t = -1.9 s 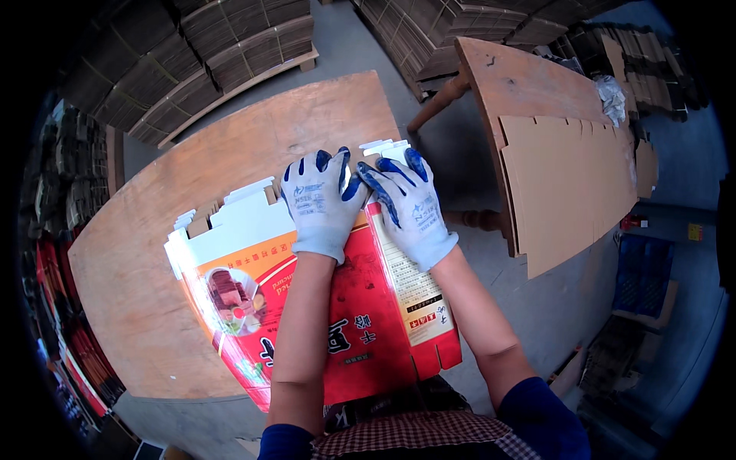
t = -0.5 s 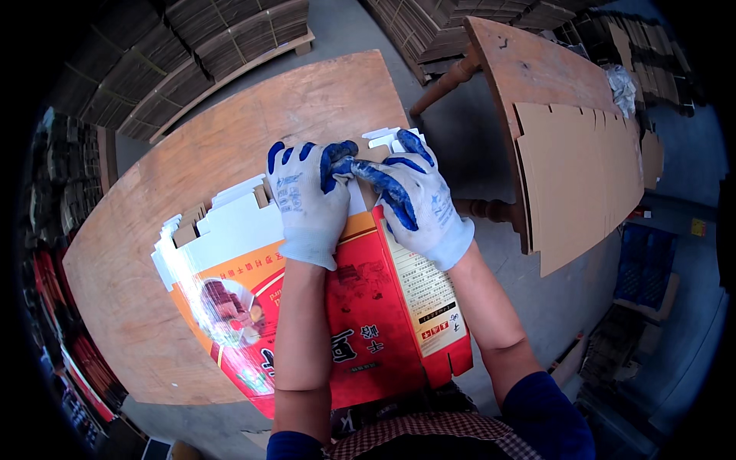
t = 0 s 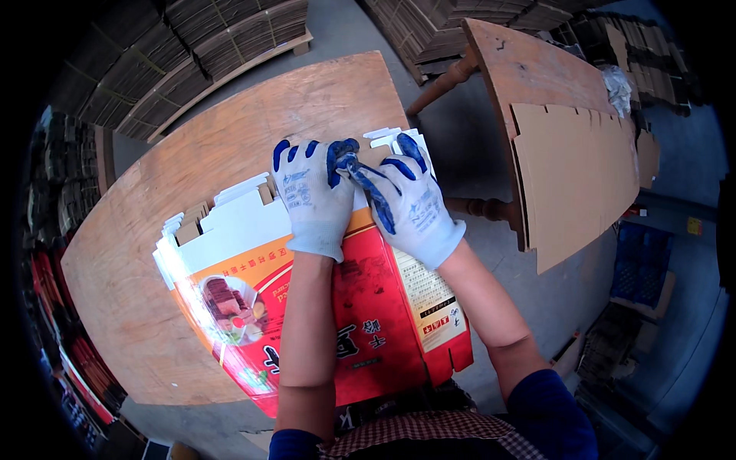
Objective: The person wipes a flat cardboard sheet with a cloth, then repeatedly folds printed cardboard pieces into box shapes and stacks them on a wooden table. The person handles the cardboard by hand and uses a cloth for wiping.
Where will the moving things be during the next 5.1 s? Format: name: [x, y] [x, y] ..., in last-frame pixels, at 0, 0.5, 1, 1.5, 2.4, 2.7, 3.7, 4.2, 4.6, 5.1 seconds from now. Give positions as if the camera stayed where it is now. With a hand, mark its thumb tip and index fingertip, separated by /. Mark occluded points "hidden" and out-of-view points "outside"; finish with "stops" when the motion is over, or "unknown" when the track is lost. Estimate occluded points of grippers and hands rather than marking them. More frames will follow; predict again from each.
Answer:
red printed cardboard box blank: [339, 278] [334, 282] [322, 262] [322, 262] [322, 262] [322, 262] hidden hidden hidden hidden
red printed cardboard box blank: [577, 175] [577, 175] [591, 184] [604, 197] [354, 279] [346, 269] [342, 266] [317, 278] [319, 276] [312, 277]
left hand: [335, 166]/[343, 150] [331, 146]/[329, 126] [252, 306]/[219, 285] [271, 316]/[233, 291] [234, 321]/[216, 299] [255, 312]/[236, 286] [374, 286]/[350, 247] [375, 291]/[350, 257] [372, 287]/[349, 255] [370, 286]/[347, 251]
right hand: [376, 196]/[356, 170] [400, 265]/[402, 232] [504, 230]/[545, 209] [552, 260]/[561, 231] [462, 303]/[471, 255] [458, 308]/[474, 261] [504, 253]/[504, 235] [385, 201]/[373, 172] [377, 206]/[369, 182] [380, 229]/[378, 193]

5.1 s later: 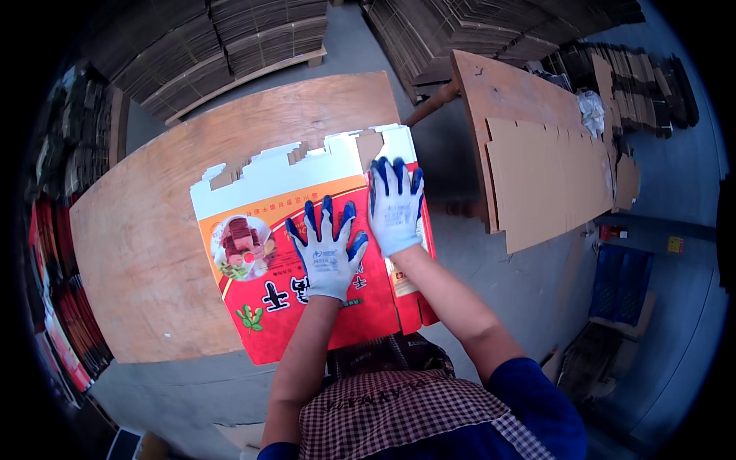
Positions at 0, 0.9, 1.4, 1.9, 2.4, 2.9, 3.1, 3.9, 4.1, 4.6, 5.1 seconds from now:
red printed cardboard box blank: [550, 178] [546, 188] [573, 214] [324, 264] [333, 251] [328, 244] [318, 246] [313, 246] [321, 242] [327, 239] [327, 239]
red printed cardboard box blank: hidden hidden hidden [555, 181] [555, 181] [555, 181] [555, 181] [555, 181] [555, 181] [545, 179] [564, 212]
left hand: [363, 239]/[348, 210] [353, 239]/[335, 208] [295, 271]/[282, 244] [223, 268]/[244, 248] [343, 250]/[329, 213] [360, 255]/[345, 222] [362, 256]/[346, 222] [360, 255]/[344, 224] [357, 255]/[343, 220] [345, 256]/[334, 219] [314, 268]/[306, 240]
right hand: [375, 195]/[375, 168] [483, 235]/[500, 213] [621, 289]/[637, 256] [429, 283]/[443, 243] [399, 283]/[407, 255] [463, 205]/[451, 193] [385, 164]/[379, 142] [378, 207]/[381, 181] [387, 291]/[388, 267] [472, 224]/[509, 201] [585, 260]/[593, 236]

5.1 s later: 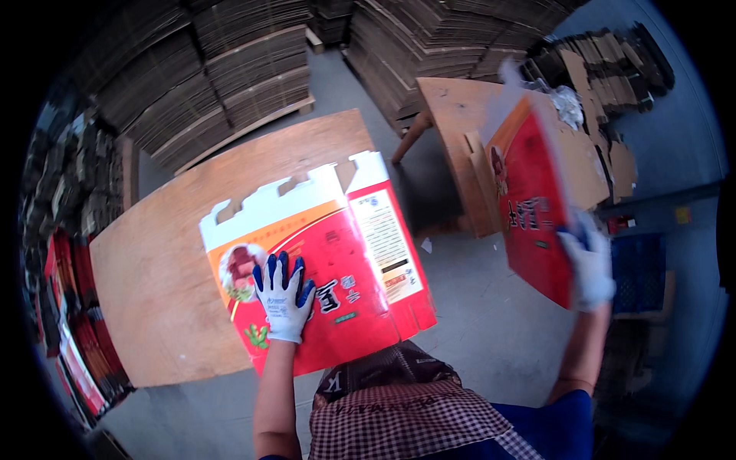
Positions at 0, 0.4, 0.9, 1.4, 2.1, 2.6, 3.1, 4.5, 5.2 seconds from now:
red printed cardboard box blank: [531, 195] [354, 258] [316, 279] [321, 267] [310, 272] [309, 269] [320, 262] [321, 270] [319, 259]
red printed cardboard box blank: [581, 167] [581, 167] [581, 167] [581, 167] [581, 167] [581, 167] [581, 167] [581, 167] [541, 173]
left hand: [309, 289]/[298, 264] [262, 296]/[265, 276] [254, 275]/[237, 254] [348, 275]/[331, 246] unknown
right hand: [560, 233]/[565, 208] [522, 280]/[528, 219] [381, 298]/[392, 266] [465, 216]/[450, 213] [353, 203]/[350, 191] [355, 200]/[349, 187] [351, 200]/[346, 182] [371, 274]/[371, 247] [536, 224]/[530, 225]

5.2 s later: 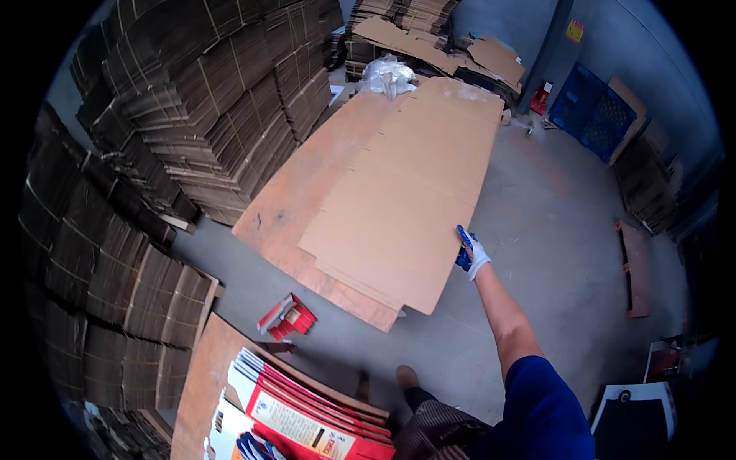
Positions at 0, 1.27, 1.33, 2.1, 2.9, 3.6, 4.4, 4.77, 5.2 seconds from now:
red printed cardboard box blank: [408, 190] [391, 255] [388, 258] outside [283, 452] [281, 459] [282, 455] [288, 452] [288, 452]
red printed cardboard box blank: hidden hidden hidden [402, 234] [402, 234] [402, 234] [402, 234] [399, 245] [389, 257]
left hand: [269, 445]/[250, 438] outside outside outside [307, 440]/[280, 428] [308, 439]/[285, 428] [308, 440]/[283, 428] [302, 443]/[276, 433] outside
right hand: [455, 229]/[454, 229] [399, 353]/[389, 325] [405, 347]/[392, 323] [368, 445]/[354, 421] [354, 363]/[348, 355] [264, 393]/[251, 384] [313, 438]/[293, 423] [384, 355]/[379, 323] [396, 326]/[379, 303]

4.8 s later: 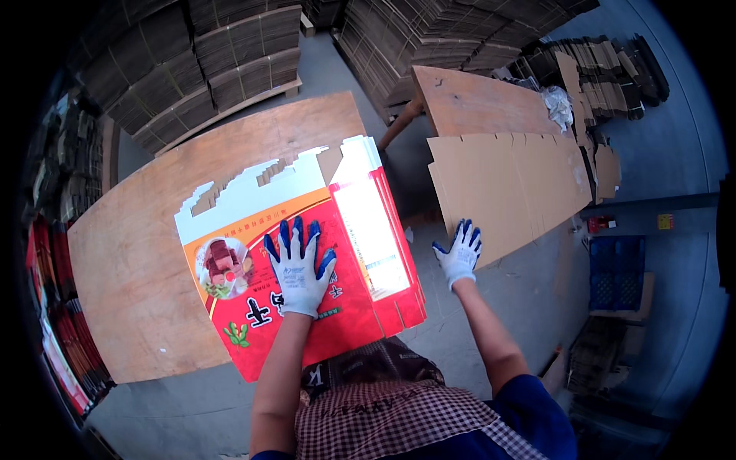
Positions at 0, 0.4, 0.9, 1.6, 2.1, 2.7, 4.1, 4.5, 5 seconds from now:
red printed cardboard box blank: [512, 193] [514, 192] [382, 233] [319, 259] [316, 252] [299, 261] stops
red printed cardboard box blank: hidden hidden [516, 191] [516, 191] [516, 191] [516, 191] [520, 191] [529, 200] [311, 261]
left hand: [328, 259]/[313, 231] [289, 282]/[276, 258] [237, 289]/[248, 261] [248, 275]/[231, 249] [338, 259]/[319, 224] [341, 260]/[322, 231] [304, 269]/[294, 242] [283, 283]/[273, 258] [233, 301]/[213, 262]
right hand: [441, 246]/[465, 222] [505, 229]/[512, 207] [544, 271]/[547, 225] [369, 299]/[379, 263] [456, 221]/[442, 216] [341, 190]/[337, 174] [484, 231]/[493, 208] [672, 255]/[670, 212] [420, 271]/[419, 243]

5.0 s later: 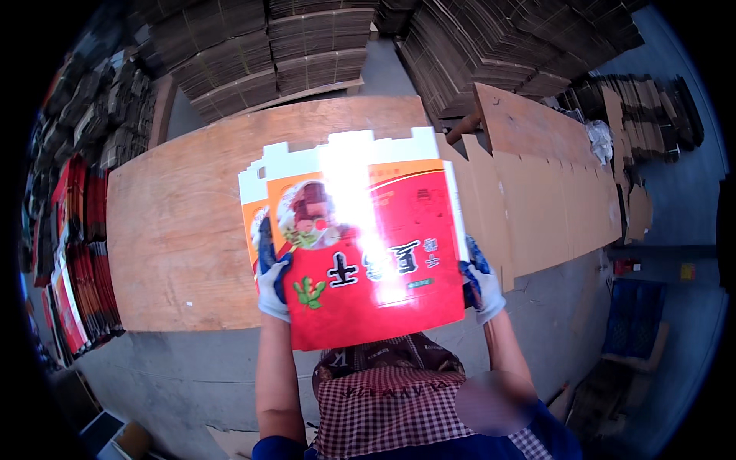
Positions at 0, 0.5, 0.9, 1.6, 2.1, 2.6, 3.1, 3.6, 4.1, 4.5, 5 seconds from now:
red printed cardboard box blank: [368, 239] [371, 240] [366, 235] [353, 239] [351, 239] [361, 236] [361, 236] [361, 236] hidden hidden hidden
red printed cardboard box blank: [563, 209] [563, 209] [563, 209] [563, 209] [563, 209] [557, 208] [568, 215] [422, 229] [377, 240] [390, 230] [376, 225]
left hand: [284, 264]/[270, 225] [384, 239]/[376, 204] [396, 243]/[385, 212] unknown
right hand: [464, 266]/[466, 241] [436, 276]/[440, 251] [496, 222]/[489, 216] [409, 179]/[408, 159] [411, 216]/[416, 192] [484, 245]/[513, 225] [591, 233]/[590, 221] [527, 254]/[518, 239] [415, 275]/[412, 264] [503, 228]/[506, 220] [428, 169]/[425, 149]

